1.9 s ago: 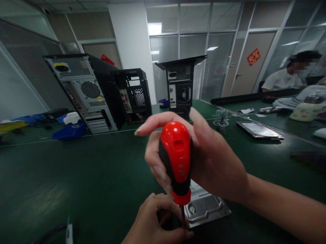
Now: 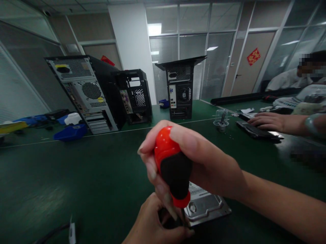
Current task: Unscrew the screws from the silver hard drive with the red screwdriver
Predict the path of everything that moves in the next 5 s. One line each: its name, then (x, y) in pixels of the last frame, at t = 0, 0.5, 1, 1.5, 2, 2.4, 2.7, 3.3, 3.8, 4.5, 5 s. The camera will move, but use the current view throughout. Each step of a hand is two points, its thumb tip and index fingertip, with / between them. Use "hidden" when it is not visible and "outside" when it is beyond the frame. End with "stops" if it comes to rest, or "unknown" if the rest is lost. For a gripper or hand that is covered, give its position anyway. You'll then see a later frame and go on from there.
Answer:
red and black screwdriver: hidden (179, 177) (174, 168) (183, 160) (178, 171) hidden hidden hidden (182, 168) hidden hidden
left hand: (191, 236)/(185, 221) (191, 236)/(186, 224) (191, 235)/(188, 225) (189, 236)/(185, 224) (190, 235)/(185, 221) (191, 236)/(185, 222) (189, 234)/(183, 221) (187, 234)/(181, 216) (189, 237)/(185, 217) (188, 236)/(184, 218) (188, 234)/(184, 215)

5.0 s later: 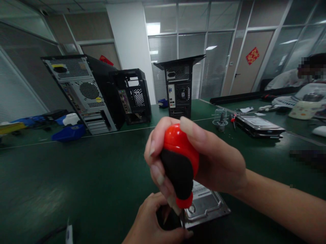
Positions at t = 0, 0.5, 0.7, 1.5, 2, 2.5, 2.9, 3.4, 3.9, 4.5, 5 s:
red and black screwdriver: hidden hidden hidden hidden (179, 168) (186, 167) (181, 166) hidden (181, 166) hidden (180, 166)

